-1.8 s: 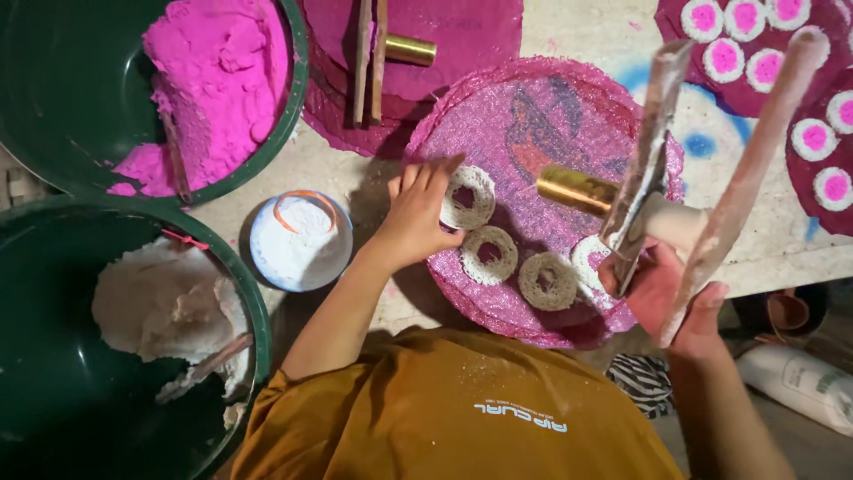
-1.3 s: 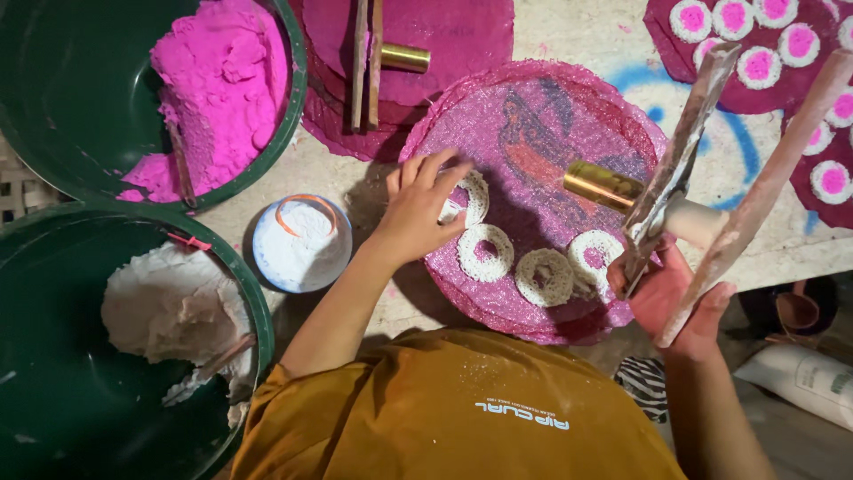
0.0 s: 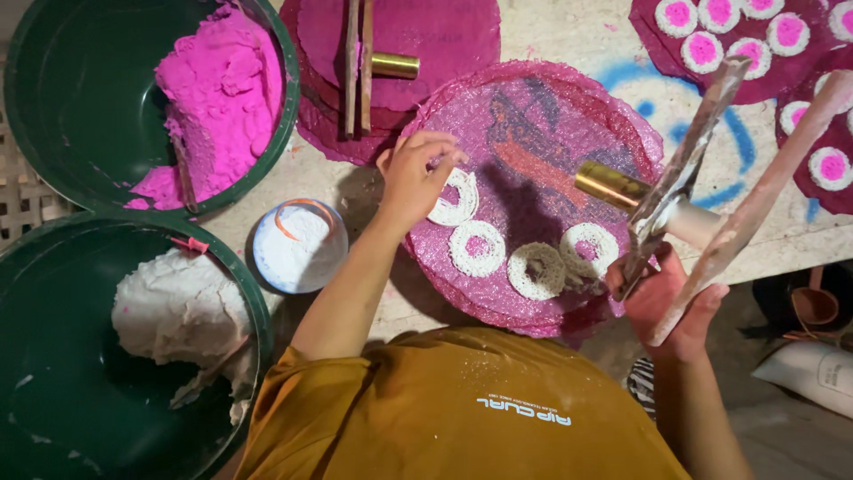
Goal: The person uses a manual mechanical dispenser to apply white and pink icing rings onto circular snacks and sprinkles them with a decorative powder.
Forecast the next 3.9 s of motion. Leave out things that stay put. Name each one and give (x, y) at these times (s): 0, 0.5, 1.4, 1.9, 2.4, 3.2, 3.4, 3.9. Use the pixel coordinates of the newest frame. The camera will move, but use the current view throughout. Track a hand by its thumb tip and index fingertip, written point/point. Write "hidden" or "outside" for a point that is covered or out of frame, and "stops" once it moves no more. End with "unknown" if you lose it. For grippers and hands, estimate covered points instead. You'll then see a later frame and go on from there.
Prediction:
wooden dough press with brass nozzle: (673, 217) (674, 218) (679, 219) (686, 219) (685, 204) (714, 214) (689, 201) (714, 236)
pale pink ring mold: (450, 195) (453, 197) (450, 190) (479, 123) (479, 123) (479, 123) (478, 132) (443, 197)
white dough ring: (452, 197) (452, 197) (452, 197) (448, 194) (273, 195) hidden hidden hidden
left hand: (459, 161)/(462, 159) (464, 176)/(474, 179) (453, 226)/(454, 148) (437, 226)/(458, 156) (270, 214)/(264, 182) (374, 177)/(367, 160) (462, 126)/(443, 108) (431, 224)/(431, 214)
right hand: (732, 297)/(636, 234) (728, 299)/(644, 240) (729, 298)/(651, 244) (735, 300)/(656, 239) (725, 288)/(646, 239) (753, 296)/(672, 264) (729, 283)/(651, 250) (748, 332)/(684, 263)

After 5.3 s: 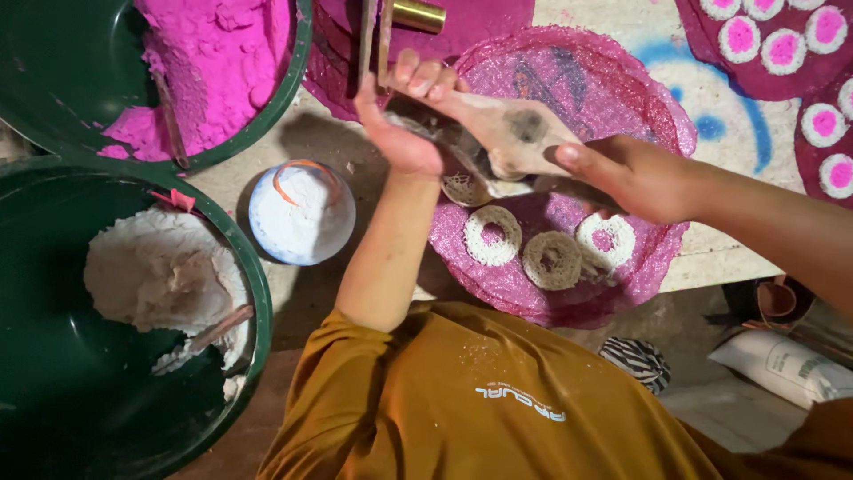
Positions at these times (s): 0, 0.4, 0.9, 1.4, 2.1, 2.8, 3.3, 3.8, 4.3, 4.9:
wooden dough press with brass nozzle: (507, 137) (496, 131) (605, 127) (716, 152) (536, 98) (536, 93) (528, 111) (689, 118) (774, 204) outside
pale pink ring mold: (465, 184) (465, 184) (465, 184) (503, 136) (499, 137) (499, 137) (499, 137) (487, 126) (581, 112) (567, 116)
left hand: (365, 72)/(402, 83) (343, 43)/(389, 58) (463, 124)/(469, 88) (489, 178)/(494, 85) outside/(432, 26) (407, 1)/(440, 33) (414, 23)/(438, 47) (497, 163)/(465, 81) (622, 184)/(629, 86) (622, 447)/(670, 403)
right hand: (562, 149)/(567, 185) (544, 145)/(541, 153) (679, 156)/(647, 200) (803, 209)/(688, 203) (589, 110)/(592, 159) (577, 109)/(590, 111) (575, 121)/(579, 143) (744, 169)/(664, 184) (766, 278)/(725, 273) outside/(738, 417)

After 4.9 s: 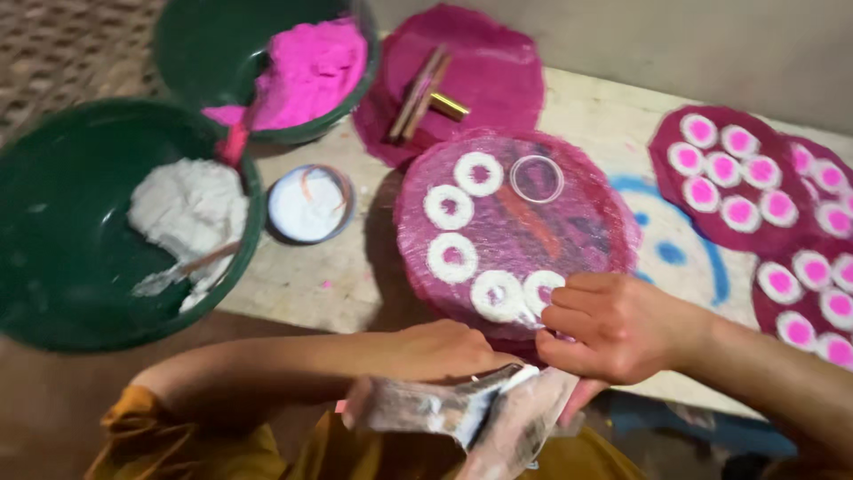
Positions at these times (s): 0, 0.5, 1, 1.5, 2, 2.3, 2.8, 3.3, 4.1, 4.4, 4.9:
wooden dough press with brass nozzle: (486, 411) (269, 427) (56, 248) (6, 268) (5, 270) (11, 262) (63, 235) (123, 227) (145, 233) (113, 217) (73, 216)
wooden spatula: (189, 267) (189, 267) (189, 267) (184, 247) (192, 247) (232, 266) (203, 212) (126, 238) (99, 224) (111, 217) (114, 183)
left hand: (488, 394)/(540, 374) (261, 382)/(271, 362) (75, 278)/(99, 255) (56, 250)/(0, 233) (42, 259)/outside (56, 249)/outside (101, 238)/(67, 192) (157, 248)/(137, 205) (158, 258)/(147, 217) (146, 232)/(119, 189) (86, 219)/(35, 163)
right hand: (562, 429)/(560, 346) (342, 458)/(357, 425) (162, 174)/(115, 146) (220, 246)/(204, 232) (232, 246)/(221, 235) (265, 263)/(257, 260) (237, 209)/(243, 211) (162, 245)/(138, 229) (135, 224)/(126, 201) (143, 223)/(129, 207) (196, 206)/(173, 182)

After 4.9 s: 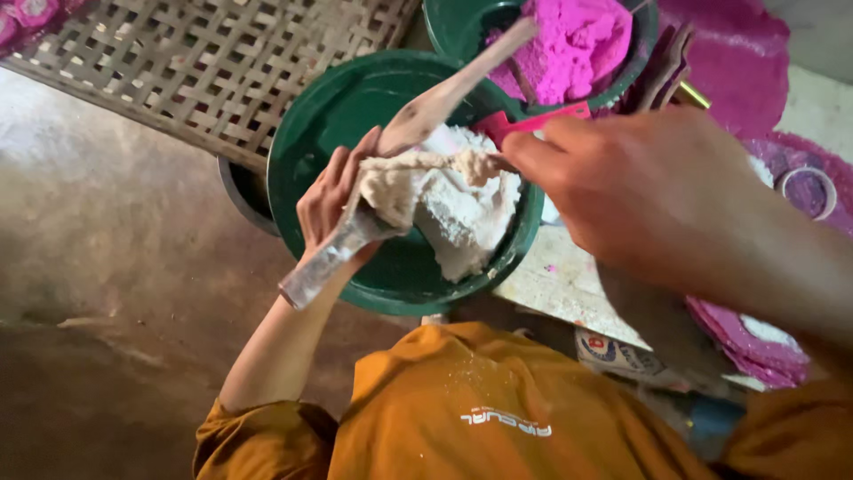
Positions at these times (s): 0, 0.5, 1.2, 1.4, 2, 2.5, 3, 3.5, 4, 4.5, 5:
wooden dough press with brass nozzle: (386, 187) (371, 172) (374, 145) (358, 125) (607, 258) (767, 327) outside outside outside (782, 265) (770, 200)
pale pink ring mold: (806, 193) (806, 193) (806, 193) (806, 193) (806, 193) (806, 193) (806, 193) (806, 193) (722, 215) outside outside
wooden spatula: (460, 163) (448, 190) (450, 170) (431, 192) (413, 224) stops
round pink mesh tray: (786, 253) (786, 253) (786, 253) (786, 253) (786, 253) (786, 253) (755, 268) (743, 266) (804, 215) stops
left hand: (393, 190)/(371, 129) (392, 184)/(369, 139) (410, 160)/(390, 132) (378, 136)/(366, 110) (546, 289)/(570, 252) (756, 368)/(785, 333) (727, 155)/(719, 136) (607, 208)/(596, 185) (653, 258)/(679, 236) (747, 120)/(827, 125) (688, 101)/(711, 109)
right hand: (605, 208)/(568, 177) (539, 214)/(496, 189) (478, 202)/(472, 177) (470, 236)/(461, 208) (739, 266)/(701, 108) (799, 369)/outside outside/(847, 370) outside outside/(827, 299) outside/(746, 327) (840, 233)/(783, 294)

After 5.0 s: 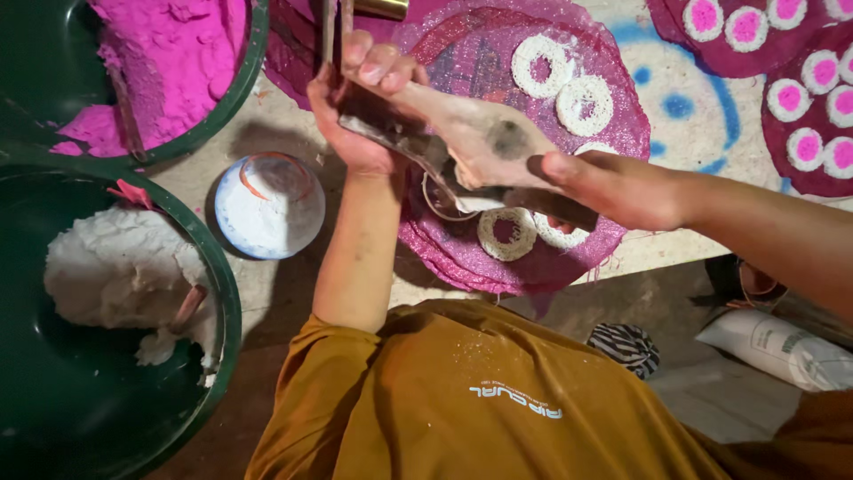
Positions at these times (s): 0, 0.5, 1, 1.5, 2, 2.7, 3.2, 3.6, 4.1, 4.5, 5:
wooden dough press with brass nozzle: (480, 149) (487, 144) (487, 162) (670, 161) (736, 212) (550, 148) (554, 138) (530, 149) (691, 177) (693, 214) (698, 218)
pale pink ring mold: (450, 195) (450, 195) (450, 195) (465, 202) (531, 178) (515, 179) (515, 179) (515, 179) (517, 177) (520, 174) (485, 131)
left hand: (322, 71)/(354, 69) (360, 65)/(381, 67) (352, 85)/(373, 89) (464, 234)/(452, 143) (518, 211)/(532, 123) (402, 45)/(444, 76) (432, 42)/(460, 74) (408, 55)/(436, 83) (527, 215)/(511, 117) (522, 214)/(512, 130) (511, 148)/(467, 54)
right hand: (557, 161)/(555, 222) (544, 155)/(559, 193) (548, 177)/(553, 220) (771, 211)/(655, 202) (849, 290)/(683, 245) (602, 160)/(605, 209) (597, 152)/(599, 156) (574, 162)/(575, 184) (757, 234)/(666, 223) (746, 276)/(659, 253) (742, 287)/(665, 264)

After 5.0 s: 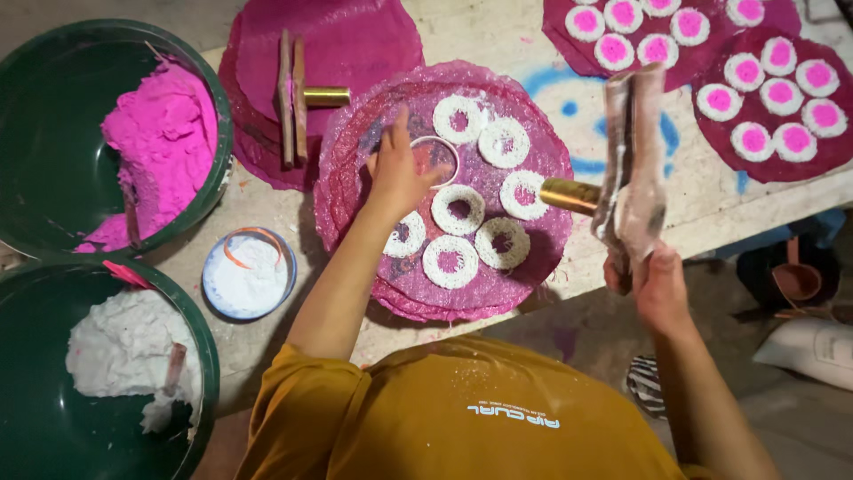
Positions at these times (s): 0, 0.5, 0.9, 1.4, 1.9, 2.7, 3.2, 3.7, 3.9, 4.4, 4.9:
wooden dough press with brass nozzle: (624, 203) (505, 375) (447, 455) (37, 474) outside outside (51, 436) (57, 408) (76, 404) (5, 412) outside
pale pink ring mold: (432, 161) (451, 168) stops
wooden spatula: (169, 380) (169, 380) (169, 380) (179, 382) (189, 385) (216, 385) (148, 370) (135, 361) (148, 379) (102, 376) (124, 353)
left hand: (454, 171)/(402, 102) (640, 340)/(612, 347) (397, 436)/(406, 400) outside/(110, 465) outside outside (117, 444)/(23, 407) (92, 414)/(38, 367) (115, 400)/(52, 356) (51, 402)/outside outside
right hand: (670, 255)/(612, 252) (583, 364)/(570, 280) (553, 441)/(550, 393) (159, 270)/(86, 297) (168, 401)/(168, 383) (180, 416)/(188, 406) (92, 430)/(87, 415) (120, 411)/(53, 398) (110, 431)/(55, 419) (55, 430)/outside (119, 410)/(80, 393)

